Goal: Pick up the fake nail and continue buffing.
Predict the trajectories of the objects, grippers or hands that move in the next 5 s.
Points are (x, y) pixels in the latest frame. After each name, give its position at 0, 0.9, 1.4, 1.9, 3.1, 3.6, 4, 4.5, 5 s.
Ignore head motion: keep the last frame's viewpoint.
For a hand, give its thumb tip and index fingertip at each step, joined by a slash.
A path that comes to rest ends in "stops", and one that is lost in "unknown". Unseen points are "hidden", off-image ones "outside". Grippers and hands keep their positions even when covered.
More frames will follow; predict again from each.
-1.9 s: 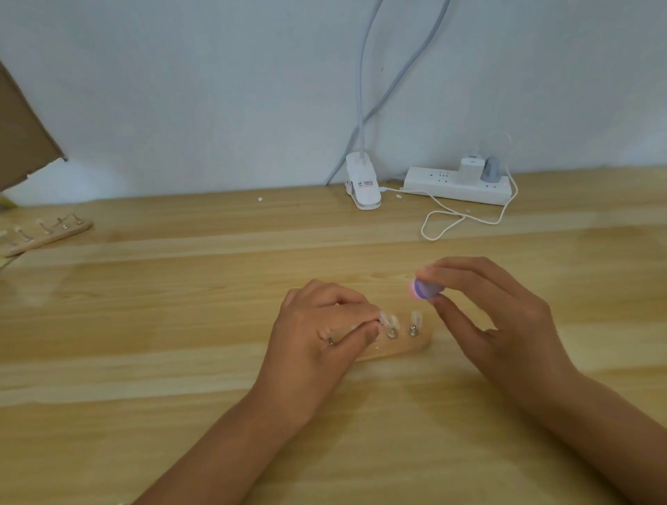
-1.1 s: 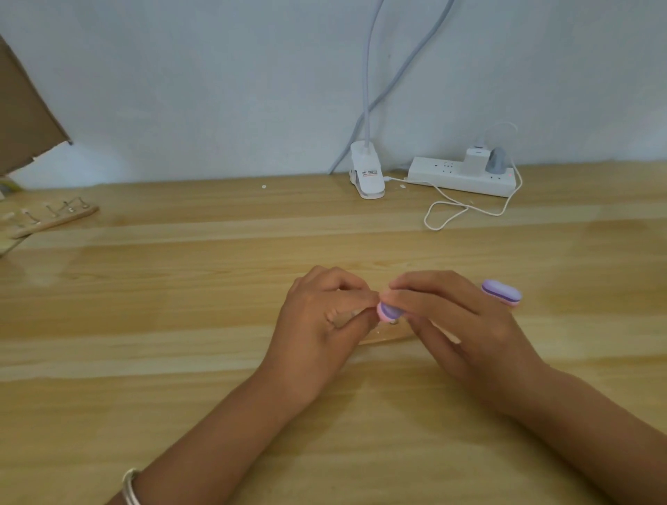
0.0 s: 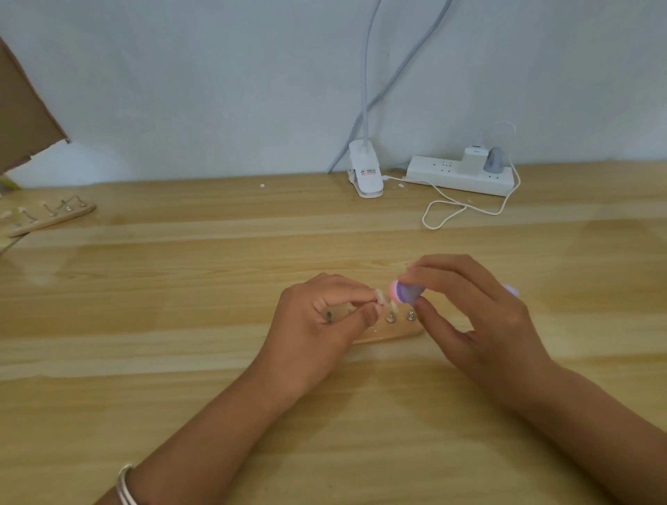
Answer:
purple and pink nail buffer: (405, 292) (395, 303) (386, 307) (379, 314) (414, 284) (411, 281) (376, 315) (382, 309) (404, 285)
right hand: (421, 292)/(403, 276) (418, 290)/(398, 283) (418, 289)/(391, 284) (411, 298)/(380, 289) (434, 282)/(414, 270) (424, 287)/(409, 267) (408, 303)/(378, 291) (413, 298)/(383, 290) (417, 291)/(400, 271)

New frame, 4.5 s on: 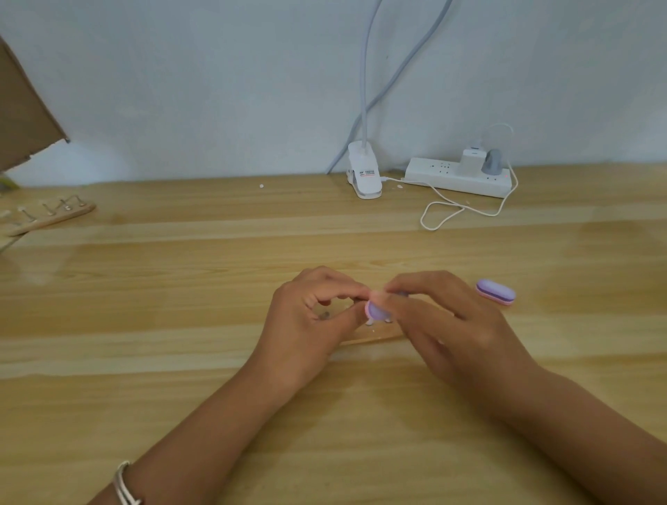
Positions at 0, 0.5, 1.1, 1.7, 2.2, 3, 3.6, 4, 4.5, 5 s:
purple and pink nail buffer: (379, 309) (401, 285) (374, 318) (386, 300) (389, 293) (384, 312) (393, 301) (392, 302) (373, 322) (373, 320)
right hand: (410, 298)/(381, 290) (415, 292)/(397, 272) (400, 308)/(375, 296) (408, 297)/(390, 281) (405, 301)/(391, 281) (407, 301)/(389, 291) (421, 296)/(400, 286) (420, 297)/(398, 288) (398, 310)/(375, 307) (400, 308)/(376, 307)

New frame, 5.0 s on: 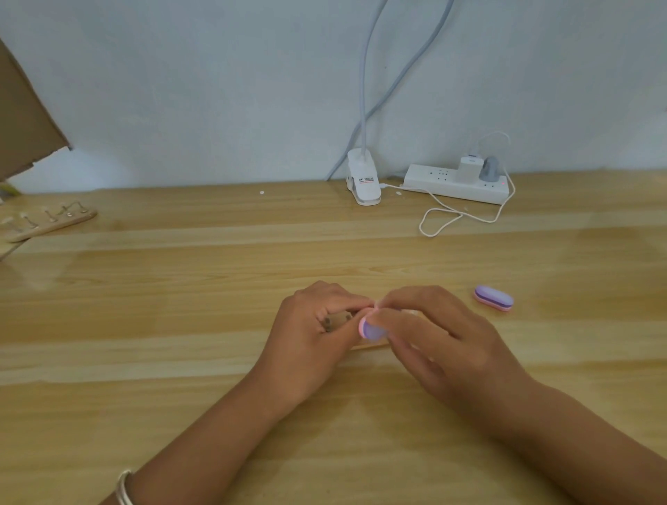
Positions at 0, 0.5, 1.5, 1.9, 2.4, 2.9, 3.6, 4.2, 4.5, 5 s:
purple and pink nail buffer: (373, 327) (391, 313) (380, 308) (380, 316) (399, 302) (401, 314) (422, 305) (445, 326) (440, 326) (443, 331)
left hand: (381, 314)/(387, 302) (385, 311)/(391, 296) (377, 310)/(385, 300) (384, 311)/(386, 306) (379, 311)/(385, 311) (380, 310)/(386, 308) (381, 312)/(384, 314) (384, 313)/(387, 317) (385, 314)/(394, 318) (383, 314)/(398, 306)
right hand: (400, 314)/(375, 313) (419, 305)/(394, 300) (405, 306)/(385, 289) (405, 308)/(383, 295) (416, 302)/(398, 286) (410, 319)/(397, 302) (431, 315)/(419, 298) (441, 333)/(440, 323) (407, 313)/(403, 298) (393, 316)/(389, 317)

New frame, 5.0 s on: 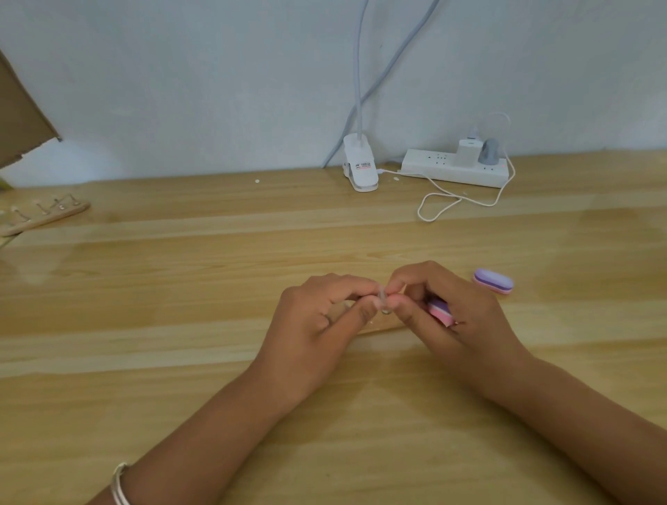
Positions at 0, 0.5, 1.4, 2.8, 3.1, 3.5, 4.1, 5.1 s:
purple and pink nail buffer: (441, 312) (449, 287) (403, 280) (391, 286) (389, 288) (372, 310) (376, 309) (426, 304)
fake nail on a small metal stand: (382, 298) (380, 289) (380, 291) hidden hidden hidden (372, 286) (382, 287)
right hand: (390, 299)/(386, 300) (449, 296)/(427, 280) (411, 277)/(407, 260) (410, 282)/(395, 266) (412, 281)/(393, 268) (406, 287)/(376, 285) (404, 280)/(382, 284) (401, 307)/(397, 277)

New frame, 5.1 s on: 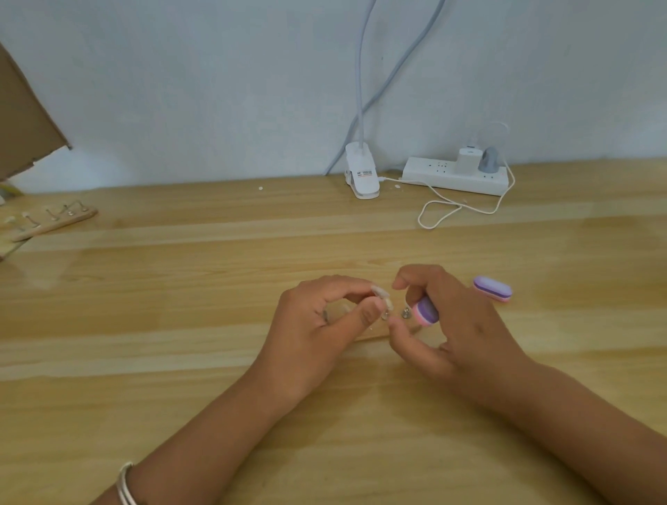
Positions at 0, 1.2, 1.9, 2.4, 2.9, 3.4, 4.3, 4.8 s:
purple and pink nail buffer: (424, 311) (459, 301) (451, 316) (442, 279) (392, 294) (402, 289) (387, 305) (389, 294)
fake nail on a small metal stand: (380, 294) (388, 285) (382, 290) (370, 294) (383, 312) (377, 304) (375, 316) (374, 313)
left hand: (385, 298)/(391, 294) (391, 313)/(387, 272) (376, 298)/(384, 272) (365, 301)/(379, 284) (375, 312)/(389, 285) (370, 315)/(378, 295) (370, 327)/(381, 308) (370, 326)/(375, 307)
right hand: (399, 313)/(396, 284) (392, 308)/(388, 270) (384, 315)/(386, 265) (446, 298)/(429, 279) (399, 295)/(394, 267) (412, 287)/(405, 270) (409, 289)/(392, 282) (405, 287)/(392, 271)

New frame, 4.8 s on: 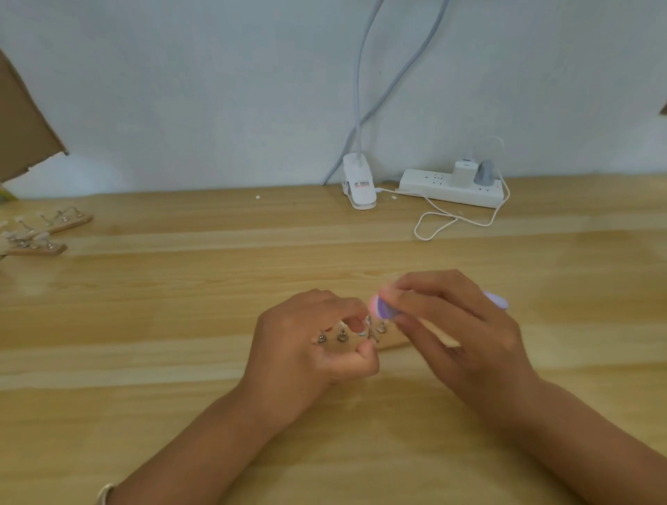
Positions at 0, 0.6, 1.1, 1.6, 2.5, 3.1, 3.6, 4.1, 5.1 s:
purple and pink nail buffer: (385, 307) (390, 301) (380, 320) (389, 307) (397, 293) (390, 306) (400, 296) stops
fake nail on a small metal stand: (370, 327) (371, 324) (375, 336) (373, 326) (362, 300) (364, 306) (357, 302) (348, 315) (379, 323)
left hand: (365, 340)/(371, 320) (370, 337)/(371, 318) (371, 341)/(375, 320) (369, 340)/(375, 320) (354, 299)/(376, 311) (357, 301)/(374, 322) (365, 320)/(369, 288) (377, 315)/(374, 294) (382, 338)/(387, 304)
right hand: (401, 301)/(388, 284) (405, 296)/(392, 279) (402, 306)/(384, 293) (400, 302)/(393, 284) (404, 296)/(403, 278) (402, 300)/(396, 287) (407, 302)/(398, 282) (411, 298)/(403, 275) (409, 302)/(402, 276)

